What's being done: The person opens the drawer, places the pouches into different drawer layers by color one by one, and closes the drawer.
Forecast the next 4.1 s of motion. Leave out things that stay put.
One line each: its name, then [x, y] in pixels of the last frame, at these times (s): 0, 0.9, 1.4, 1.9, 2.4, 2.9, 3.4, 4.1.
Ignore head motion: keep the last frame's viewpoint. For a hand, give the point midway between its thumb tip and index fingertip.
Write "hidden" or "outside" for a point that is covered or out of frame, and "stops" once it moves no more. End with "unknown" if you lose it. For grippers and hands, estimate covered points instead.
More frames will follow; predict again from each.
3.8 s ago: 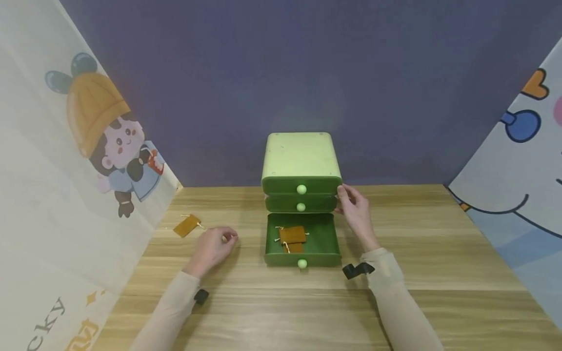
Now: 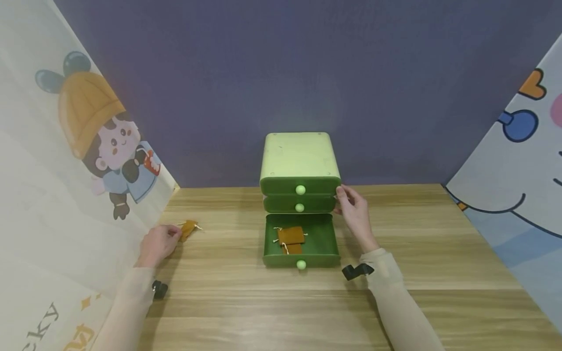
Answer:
orange-brown drawstring pouch: [186, 229] [194, 229] [202, 228] [210, 228] [221, 228] [230, 229] [242, 228] [261, 229]
left hand: [179, 235] [187, 234] [195, 233] [204, 234] [214, 233] [225, 234] [237, 234] [256, 234]

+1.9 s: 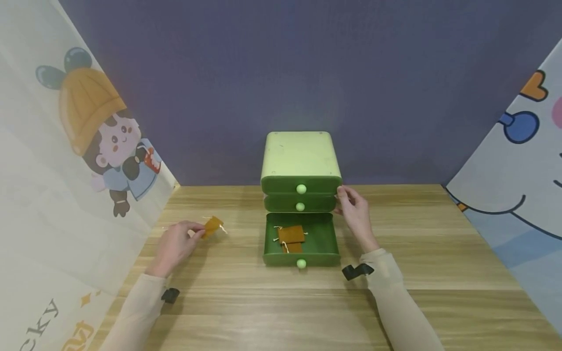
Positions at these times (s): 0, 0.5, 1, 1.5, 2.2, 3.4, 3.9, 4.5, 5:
orange-brown drawstring pouch: [211, 226] [222, 226] [230, 228] [241, 228] [257, 230] [284, 233] [288, 244] [286, 237] [286, 237]
left hand: [204, 232] [215, 232] [225, 233] [237, 232] [256, 233] [280, 234] [283, 235] [292, 248] [300, 260]

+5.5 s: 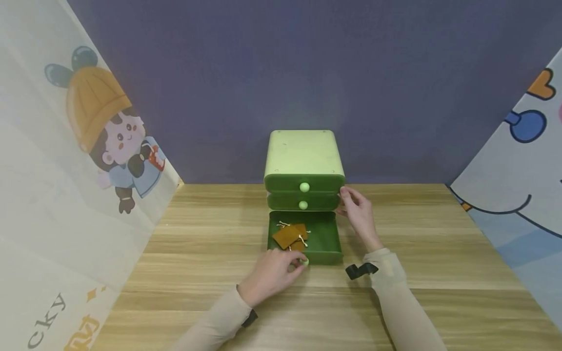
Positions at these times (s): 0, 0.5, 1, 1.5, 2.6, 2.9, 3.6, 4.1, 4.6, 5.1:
green drawer with round knob: [305, 240] [305, 240] [304, 240] [304, 238] [305, 230] [304, 228] stops
left hand: [309, 267] [312, 266] [311, 265] [310, 261] [311, 245] [311, 242] [311, 241] [311, 239] [311, 237] [310, 235]

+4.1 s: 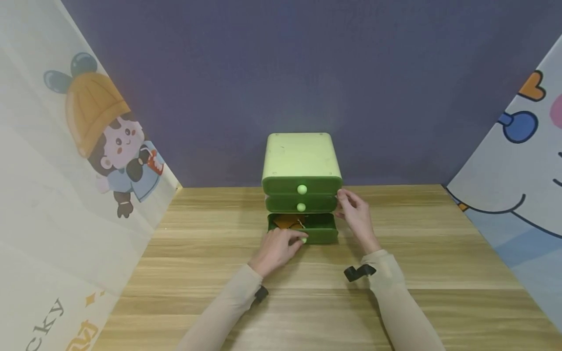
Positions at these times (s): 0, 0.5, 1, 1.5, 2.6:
left hand: [309, 241] [309, 239] [309, 236] [308, 234] [307, 224]

